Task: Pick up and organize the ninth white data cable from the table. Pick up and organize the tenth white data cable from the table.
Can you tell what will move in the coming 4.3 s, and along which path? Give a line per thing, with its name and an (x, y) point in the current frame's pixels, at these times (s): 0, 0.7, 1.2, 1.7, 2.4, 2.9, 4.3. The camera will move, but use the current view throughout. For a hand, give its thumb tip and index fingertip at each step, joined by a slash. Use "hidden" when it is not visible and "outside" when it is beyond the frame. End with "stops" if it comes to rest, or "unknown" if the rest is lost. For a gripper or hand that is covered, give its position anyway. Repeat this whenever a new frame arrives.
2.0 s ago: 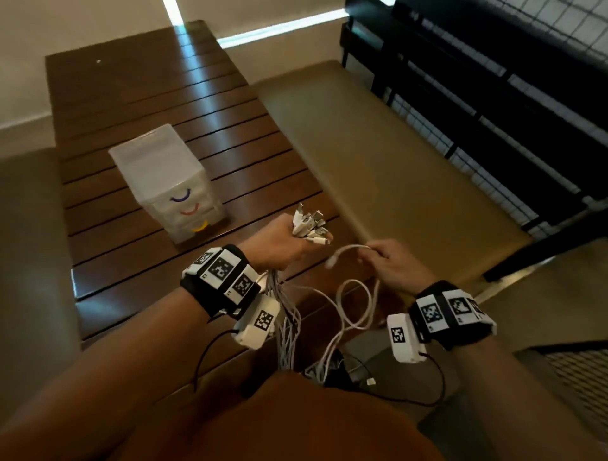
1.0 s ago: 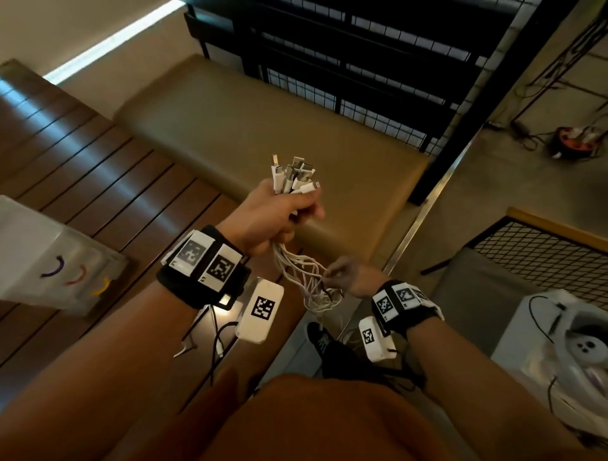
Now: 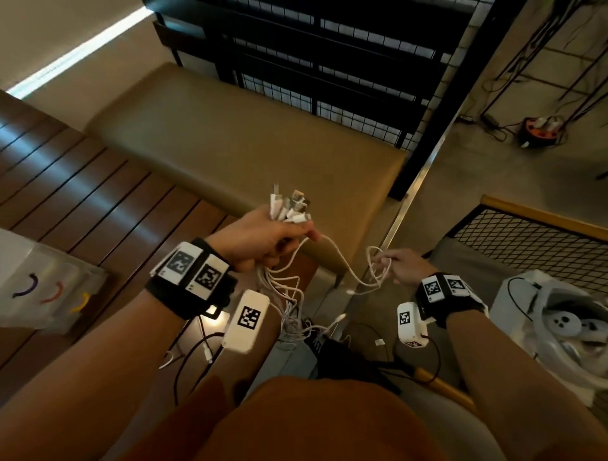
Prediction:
bundle of white data cables: (275, 268) (307, 276) (303, 263) (286, 257) (300, 246) (271, 251) (147, 337)
white data cable: (356, 274) (396, 288) (391, 236) (370, 272) hidden hidden hidden
white data cable: (169, 359) (169, 359) (169, 359) (169, 359) (169, 359) (169, 359) (128, 309)
left hand: (308, 223)/(316, 240) (351, 260)/(345, 247) (326, 222)/(322, 224) (294, 208)/(296, 208) (309, 203)/(321, 219) (276, 204)/(290, 181) (102, 281)/(104, 270)
right hand: (382, 259)/(371, 263) (370, 229)/(352, 229) (346, 220)/(339, 229) (396, 235)/(393, 243) (378, 259)/(367, 241) (307, 299)/(302, 288) (6, 301)/(59, 307)

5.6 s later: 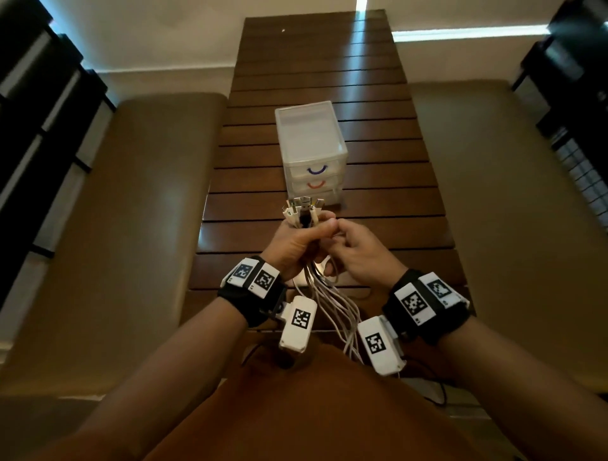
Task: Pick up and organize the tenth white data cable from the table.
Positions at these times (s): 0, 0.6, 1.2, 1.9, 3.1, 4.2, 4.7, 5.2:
bundle of white data cables: (318, 271) (344, 242) (386, 282) (385, 279) (485, 373) (551, 374) (546, 379) (542, 383)
white data cable: (331, 266) (407, 244) (468, 256) (475, 287) outside hidden hidden hidden
left hand: (337, 224)/(333, 222) (345, 144)/(345, 179) (445, 247)/(448, 247) (446, 249)/(445, 253) (571, 378)/(553, 392) outside unknown
right hand: (322, 238)/(317, 235) (421, 245)/(420, 257) (499, 204)/(489, 195) (550, 223)/(529, 231) (582, 454)/(561, 458) outside (603, 295)/(588, 306) outside

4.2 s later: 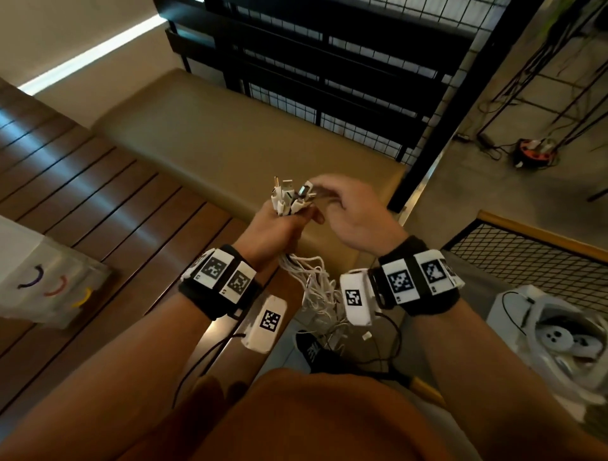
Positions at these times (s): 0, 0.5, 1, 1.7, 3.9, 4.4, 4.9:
bundle of white data cables: (296, 257) (300, 260) (303, 263) (276, 241) (203, 222) (104, 278) (179, 299)
right hand: (323, 194)/(302, 187) (262, 192)/(274, 201) (310, 146)/(290, 185) (287, 231)/(280, 259) (180, 220)/(209, 228) (47, 278)/(67, 282) (31, 301)/(35, 301)

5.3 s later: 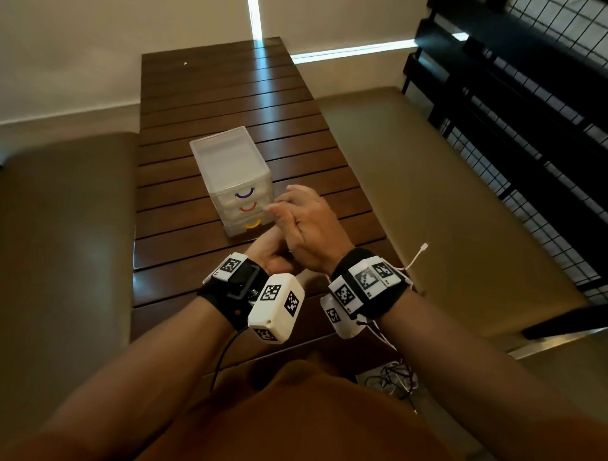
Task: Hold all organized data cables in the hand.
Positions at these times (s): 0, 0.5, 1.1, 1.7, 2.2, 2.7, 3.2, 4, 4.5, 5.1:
bundle of white data cables: (375, 328) (316, 231) (297, 181) (284, 170) (294, 180) (289, 189) (294, 199) (318, 194) (354, 193) (452, 201)
left hand: (300, 212)/(320, 211) (295, 210)/(292, 231) (299, 209)/(288, 225) (274, 198)/(269, 205) (328, 212)/(311, 220) (310, 220)/(306, 225) (313, 232)/(305, 237) (340, 206)/(340, 220) (371, 149)/(369, 178) (501, 161)/(491, 190)
right hand: (275, 205)/(264, 211) (302, 197)/(288, 182) (289, 188)/(300, 205) (278, 187)/(304, 194) (265, 146)/(270, 152) (256, 162)/(273, 170) (274, 125)/(278, 160) (344, 106)/(301, 150) (379, 290)/(390, 300) (462, 286)/(464, 300)

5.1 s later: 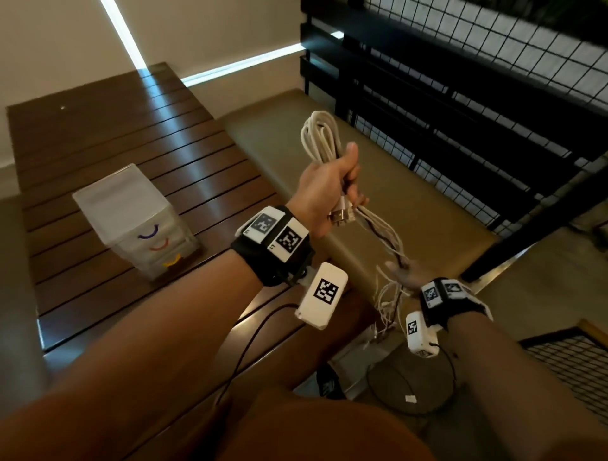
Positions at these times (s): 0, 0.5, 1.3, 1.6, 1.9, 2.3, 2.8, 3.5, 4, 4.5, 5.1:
bundle of white data cables: (342, 190) (231, 184) (133, 235) (136, 237) (135, 234) (139, 226) (151, 215) (155, 213) (159, 229) (163, 235) (95, 189)
left hand: (353, 149)/(348, 177) (230, 129)/(236, 160) (123, 205)/(152, 242) (171, 260)/(176, 250) (173, 251)/(183, 249) (168, 218)/(165, 242) (199, 229)/(193, 221) (197, 227)/(193, 230) (194, 235)/(198, 224) (194, 231)/(203, 221) (65, 146)/(65, 171)
right hand: (381, 261)/(389, 272) (324, 224)/(317, 204) (145, 219)/(156, 219) (136, 222)/(151, 222) (130, 221)/(145, 210) (134, 206)/(126, 187) (107, 183)/(136, 203) (101, 192)/(106, 194) (90, 142)/(128, 187) (87, 141)/(131, 183) (248, 246)/(262, 248)

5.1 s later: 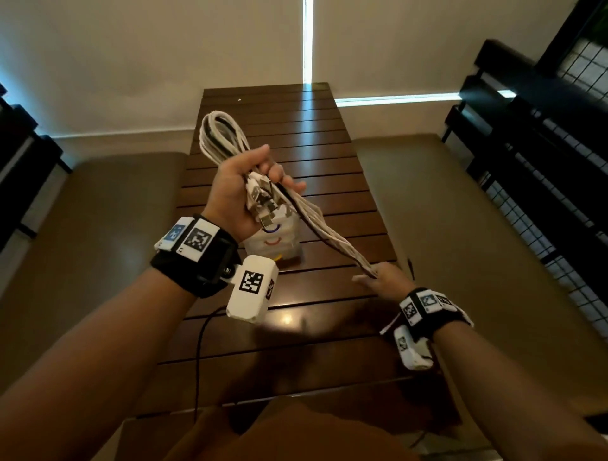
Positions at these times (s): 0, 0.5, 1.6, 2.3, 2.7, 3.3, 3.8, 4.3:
bundle of white data cables: (264, 185) (265, 214) (258, 216) (254, 215) (260, 217) (251, 219) (285, 231) (285, 237)
left hand: (272, 151)/(266, 173) (265, 183)/(262, 196) (254, 189)/(259, 199) (255, 186)/(261, 196) (256, 185)/(262, 196) (245, 189)/(254, 204) (302, 227)/(308, 241) (310, 276)/(307, 270)
right hand: (350, 278)/(365, 287) (408, 281)/(402, 243) (282, 263)/(283, 222) (286, 211)/(283, 217) (297, 221)/(308, 239) (288, 257)/(288, 255) (296, 267)/(303, 251) (295, 264)/(297, 245)

